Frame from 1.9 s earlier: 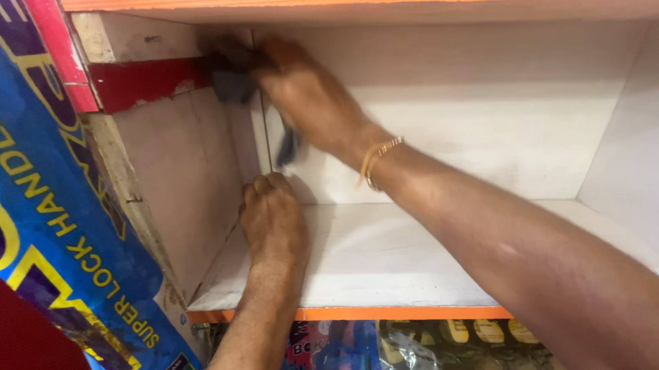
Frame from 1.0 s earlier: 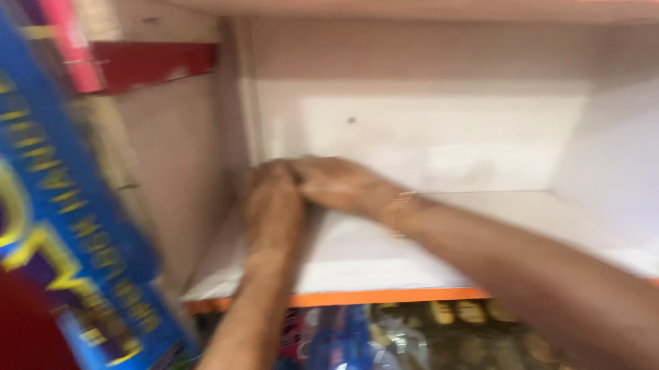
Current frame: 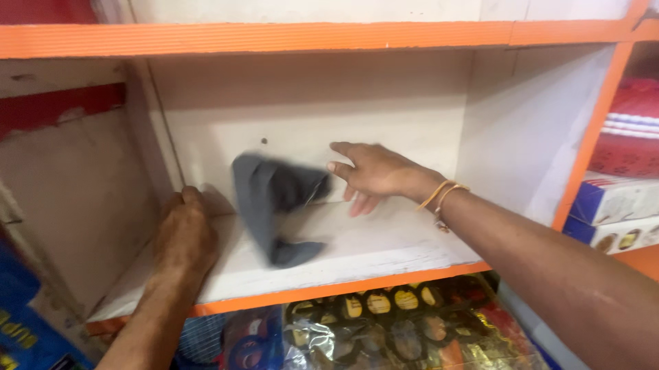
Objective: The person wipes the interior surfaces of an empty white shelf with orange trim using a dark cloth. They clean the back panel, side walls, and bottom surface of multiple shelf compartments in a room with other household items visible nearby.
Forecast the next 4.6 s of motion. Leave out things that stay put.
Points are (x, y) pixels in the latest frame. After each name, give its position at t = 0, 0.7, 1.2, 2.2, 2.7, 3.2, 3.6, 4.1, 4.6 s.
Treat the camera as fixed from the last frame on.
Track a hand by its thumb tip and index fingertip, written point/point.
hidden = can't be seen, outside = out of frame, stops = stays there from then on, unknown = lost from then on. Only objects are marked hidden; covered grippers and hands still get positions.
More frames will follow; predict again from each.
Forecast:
dark grey cloth: (270, 200) (137, 156) (173, 178) (173, 188) (158, 175) (171, 112) (202, 149) (208, 165) (241, 186)
left hand: (200, 221)/(192, 195) (148, 168)/(118, 145) (185, 183)/(173, 178) (177, 197)/(178, 195) (178, 198)/(176, 179) (191, 169)/(180, 123) (204, 167)/(210, 170) (210, 203)/(197, 183) (221, 210)/(211, 180)
right hand: (337, 166)/(336, 157) (215, 151)/(218, 154) (213, 178)/(218, 179) (216, 176)/(221, 177) (214, 177)/(222, 181) (217, 174)/(216, 153) (205, 169)/(207, 153) (237, 189)/(215, 167) (253, 171)/(240, 157)

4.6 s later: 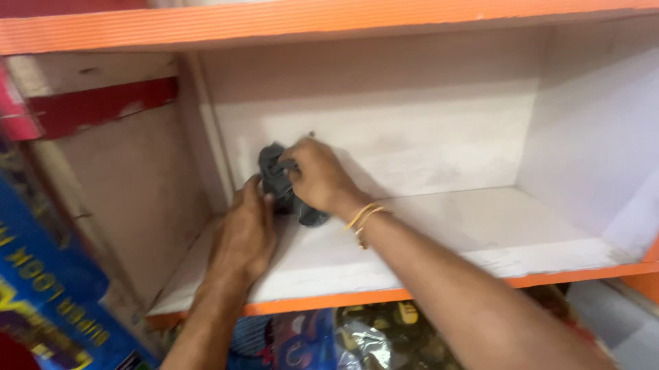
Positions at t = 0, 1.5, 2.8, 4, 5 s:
dark grey cloth: (281, 183) hidden (150, 159) (130, 60) (137, 227)
left hand: (262, 206)/(253, 178) (221, 177)/(225, 159) (157, 172)/(140, 116) (124, 109)/(110, 106) (177, 270)/(171, 217)
right hand: (292, 168)/(280, 155) (242, 169)/(232, 154) (239, 191)/(210, 143) (153, 59)/(152, 42) (226, 194)/(206, 196)

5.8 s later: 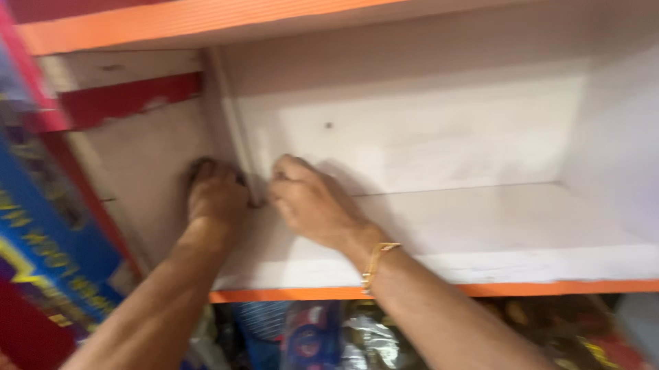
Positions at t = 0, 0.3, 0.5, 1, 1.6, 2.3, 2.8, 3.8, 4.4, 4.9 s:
dark grey cloth: (211, 175) (255, 240) (319, 212) (266, 227) hidden hidden (269, 233) (367, 219) (438, 193) (468, 210)
left hand: (243, 191)/(238, 180) (268, 203)/(256, 177) (262, 224)/(252, 195) (247, 226)/(232, 184) (230, 194)/(216, 184) (234, 198)/(216, 185) (226, 199)/(226, 186) (405, 221)/(390, 212) (416, 184)/(418, 182) (430, 196)/(427, 151)
right hand: (280, 197)/(277, 199) (277, 197)/(271, 183) (280, 237)/(275, 234) (270, 245)/(256, 226) (241, 226)/(243, 221) (260, 255)/(248, 247) (268, 250)/(245, 235) (476, 209)/(447, 186) (468, 181)/(476, 158) (488, 176)/(483, 144)

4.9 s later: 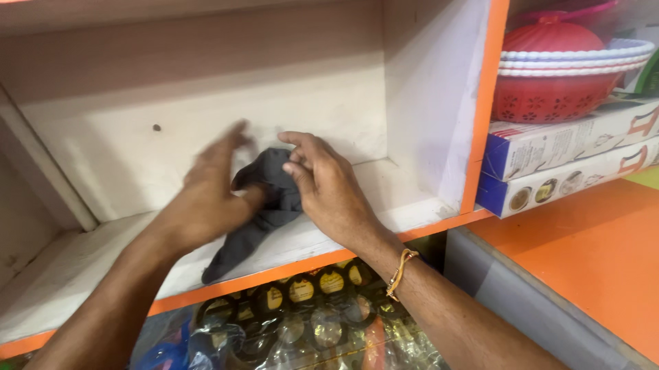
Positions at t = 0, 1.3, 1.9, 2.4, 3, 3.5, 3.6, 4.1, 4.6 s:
dark grey cloth: (263, 203) (280, 198) (274, 194) (335, 172) (353, 173) (370, 170) (383, 182) (371, 170) (378, 193)
left hand: (250, 193)/(248, 148) (251, 215)/(256, 197) (212, 225)/(203, 181) (264, 220)/(279, 187) (311, 212)/(309, 189) (309, 215)/(309, 190) (309, 216)/(311, 187) (316, 213)/(314, 208) (319, 217)/(320, 213)
right hand: (289, 168)/(281, 138) (258, 212)/(260, 184) (262, 209)/(272, 197) (318, 179)/(317, 177) (326, 196)/(326, 196) (366, 184)/(377, 178) (360, 188)/(375, 185) (383, 189)/(377, 186) (387, 214)/(373, 199)

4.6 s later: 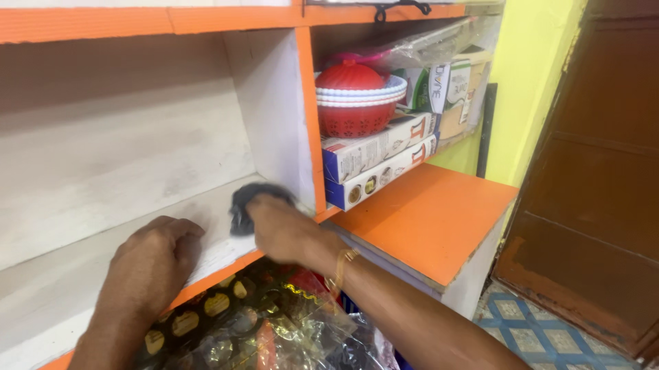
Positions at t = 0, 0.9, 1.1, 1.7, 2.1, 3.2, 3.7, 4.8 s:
dark grey cloth: (255, 206) (268, 207) (214, 242) (180, 244) (200, 228) (115, 269) (221, 194) (176, 227)
left hand: (193, 242)/(196, 236) (189, 244)/(190, 244) (191, 243)/(187, 219) (83, 277)/(75, 251) (70, 283)/(76, 262) (90, 278)/(19, 228) (55, 299)/(38, 232) (216, 277)/(215, 270)
right hand: (266, 224)/(251, 212) (266, 230)/(249, 214) (238, 280)/(219, 252) (200, 258)/(170, 253) (207, 245)/(199, 242) (139, 274)/(118, 269) (246, 208)/(239, 208) (192, 194)/(181, 205)

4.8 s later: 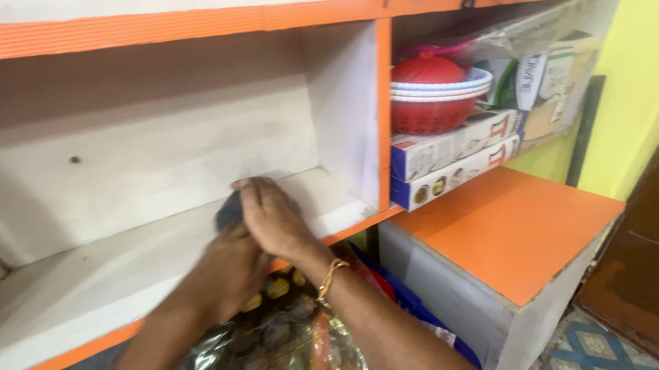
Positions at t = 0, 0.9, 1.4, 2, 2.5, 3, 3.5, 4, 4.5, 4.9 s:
dark grey cloth: (233, 211) (116, 233) (227, 201) (200, 228) (190, 227) (107, 271) (62, 287) (106, 283) (89, 271) (17, 273)
left hand: (267, 263)/(266, 255) (171, 233)/(118, 231) (239, 231)/(249, 209) (201, 231)/(197, 215) (164, 238)/(156, 228) (56, 292)/(71, 249) outside/(34, 246) (13, 302)/(30, 258) outside outside
right hand: (248, 181)/(237, 190) (249, 182)/(250, 207) (262, 178)/(258, 193) (237, 191)/(237, 194) (213, 206)/(207, 223) (102, 288)/(114, 273) (44, 324)/(72, 337) (113, 319)/(117, 296) (98, 307)/(109, 300) (48, 284)/(60, 287)

